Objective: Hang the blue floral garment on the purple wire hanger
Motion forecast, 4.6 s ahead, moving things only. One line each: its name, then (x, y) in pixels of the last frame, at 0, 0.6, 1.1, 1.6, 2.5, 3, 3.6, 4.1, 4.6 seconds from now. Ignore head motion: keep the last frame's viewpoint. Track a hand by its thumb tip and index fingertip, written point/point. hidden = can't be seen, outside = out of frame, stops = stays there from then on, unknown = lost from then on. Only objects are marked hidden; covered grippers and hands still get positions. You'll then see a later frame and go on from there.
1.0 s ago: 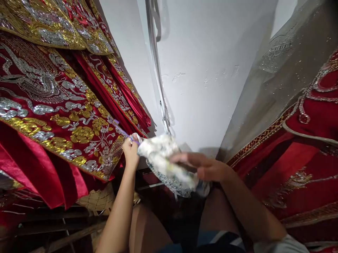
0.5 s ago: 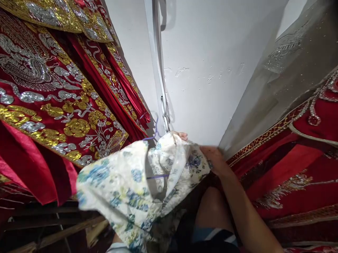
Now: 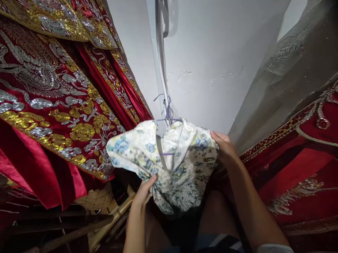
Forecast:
blue floral garment: (166, 167) (165, 162) (164, 165) (175, 155) (171, 159) (174, 160) (188, 158) (192, 184) (178, 182)
purple wire hanger: (167, 134) (175, 130) stops
left hand: (161, 175)/(161, 170) (175, 181)/(170, 172) (159, 180)/(149, 176) (183, 186)/(182, 189) (159, 131)/(159, 132) (138, 144)/(137, 146) (159, 156)/(161, 155) (191, 161)/(190, 163) (166, 186)/(162, 193)
right hand: (210, 131)/(205, 136) (179, 180)/(180, 194) (180, 181)/(183, 193) (181, 169)/(181, 177) (176, 145)/(176, 153) (185, 167)/(186, 176) (190, 171)/(191, 180) (189, 183)/(191, 180) (180, 150)/(176, 142)

